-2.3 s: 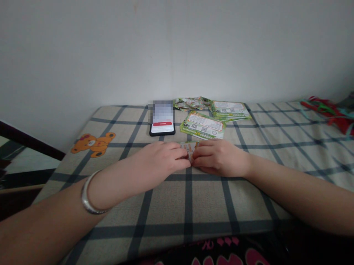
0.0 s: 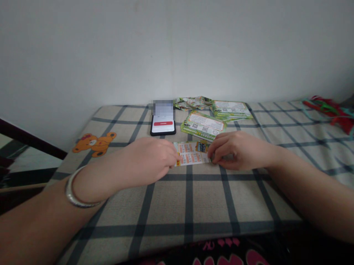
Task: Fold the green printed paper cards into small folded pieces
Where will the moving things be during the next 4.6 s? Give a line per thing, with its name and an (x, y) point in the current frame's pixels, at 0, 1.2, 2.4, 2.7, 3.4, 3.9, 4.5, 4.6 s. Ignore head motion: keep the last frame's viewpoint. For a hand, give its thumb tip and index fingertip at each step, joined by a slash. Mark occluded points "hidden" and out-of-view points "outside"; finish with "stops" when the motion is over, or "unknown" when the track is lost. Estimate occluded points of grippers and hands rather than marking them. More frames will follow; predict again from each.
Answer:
small folded printed paper card: (192, 153) (192, 151) (192, 149) (192, 148) (195, 150) (196, 150) (200, 153) (201, 154)
left hand: (171, 162)/(172, 168) (181, 163)/(190, 161) (182, 161)/(186, 161) (182, 161)/(188, 158) (177, 165)/(182, 162) (177, 160)/(179, 159) (181, 160)/(185, 157) (182, 161)/(187, 158)
right hand: (221, 163)/(218, 167) (209, 159)/(203, 157) (209, 158)/(206, 160) (211, 160)/(210, 164) (217, 160)/(209, 160) (215, 161)/(207, 164) (219, 165)/(204, 167) (221, 166)/(208, 168)

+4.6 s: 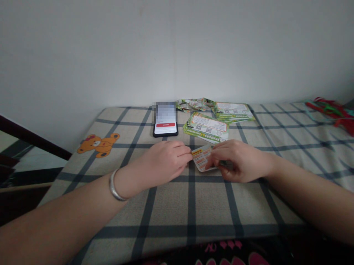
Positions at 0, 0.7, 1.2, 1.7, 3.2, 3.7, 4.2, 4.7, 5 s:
small folded printed paper card: (205, 157) (206, 160) (205, 158) (206, 161) (205, 161) (202, 159) (198, 152) stops
left hand: (186, 163)/(191, 160) (187, 163)/(192, 160) (186, 158)/(193, 155) (187, 158)/(193, 158) (196, 158)/(195, 157) (191, 154)/(192, 152) (187, 149)/(188, 146) stops
right hand: (225, 168)/(213, 170) (208, 155)/(205, 154) (204, 152)/(202, 153) (204, 153)/(204, 153) (202, 151)/(199, 152) (201, 153)/(197, 148) (201, 152)/(202, 147) (201, 153)/(204, 150) (202, 153)/(202, 145)

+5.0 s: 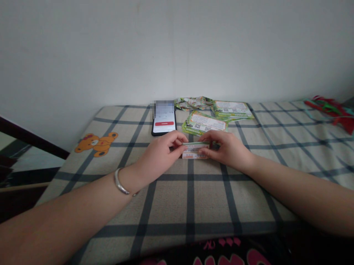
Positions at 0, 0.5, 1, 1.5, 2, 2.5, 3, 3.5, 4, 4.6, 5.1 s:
left hand: (186, 147)/(186, 145) (184, 144)/(185, 144) (183, 144)/(184, 143) (182, 145)/(184, 147) (182, 147)/(184, 149) (182, 148)/(182, 149) (184, 151)/(184, 152) (172, 159)/(183, 160) (170, 164)/(185, 162) (173, 165)/(184, 164) (182, 160)/(185, 156)
right hand: (200, 151)/(200, 143) (201, 148)/(201, 141) (200, 148)/(201, 144) (200, 149)/(203, 146) (199, 149)/(201, 148) (199, 149)/(200, 147) (198, 152)/(198, 152) (198, 161)/(194, 155) (198, 162)/(193, 158) stops

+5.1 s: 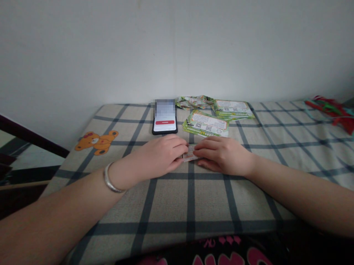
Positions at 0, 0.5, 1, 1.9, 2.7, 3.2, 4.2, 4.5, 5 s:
small folded printed paper card: (192, 153) (194, 152) (195, 152) (196, 151) (195, 149) (195, 145) (196, 144) (197, 144) (193, 147)
left hand: (183, 158)/(186, 154) (182, 152)/(187, 144) (181, 151)/(183, 144) (181, 149)/(183, 144) (182, 145)/(185, 136) (191, 148)/(192, 137) (188, 152)/(190, 152) (187, 150)/(191, 151) (186, 143)/(189, 138)
right hand: (199, 163)/(195, 157) (199, 159)/(198, 153) (199, 159)/(197, 150) (201, 157)/(193, 142) (204, 157)/(203, 155) (204, 154)/(204, 153) (203, 142)/(207, 141) (202, 141)/(211, 140) (199, 145)/(206, 140)

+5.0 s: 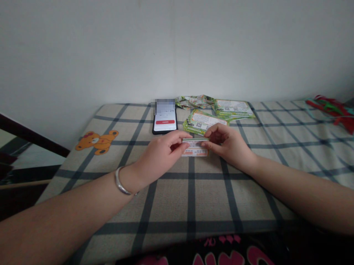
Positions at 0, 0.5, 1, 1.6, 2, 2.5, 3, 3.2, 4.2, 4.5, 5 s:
small folded printed paper card: (194, 147) (194, 148) (195, 148) (195, 154) (194, 155) stops
left hand: (187, 144)/(190, 138) (188, 144)/(185, 141) (188, 143)/(186, 142) (184, 146)/(186, 148) (184, 148)/(186, 150) (184, 148)/(183, 149) (184, 153)/(183, 156) (177, 158)/(188, 158) (172, 166)/(188, 167) (172, 166)/(185, 169) (173, 169)/(185, 168)
right hand: (200, 145)/(207, 140) (201, 144)/(206, 141) (201, 144)/(206, 141) (199, 150)/(204, 148) (199, 151)/(202, 151) (199, 151)/(201, 151) (199, 153)/(196, 154) (199, 159)/(199, 157) (199, 166)/(199, 163) (201, 168)/(193, 165) (200, 168)/(191, 165)

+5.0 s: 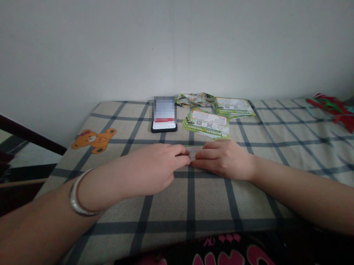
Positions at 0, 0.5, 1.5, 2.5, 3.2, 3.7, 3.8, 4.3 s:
small folded printed paper card: (193, 155) (194, 155) (195, 155) (194, 154) (195, 154) (196, 154) (196, 153) (197, 144)
left hand: (172, 168)/(185, 167) (171, 164)/(187, 168) (170, 162)/(186, 168) (181, 153)/(187, 149) (186, 156)/(190, 144) (187, 152)/(186, 149) (187, 151)/(186, 149) (185, 152)/(192, 146)
right hand: (200, 167)/(191, 165) (201, 166)/(197, 165) (216, 165)/(211, 168) (210, 168)/(210, 164) (203, 162)/(196, 145) (205, 154)/(202, 146) (207, 151)/(204, 146) (211, 145)/(207, 146)

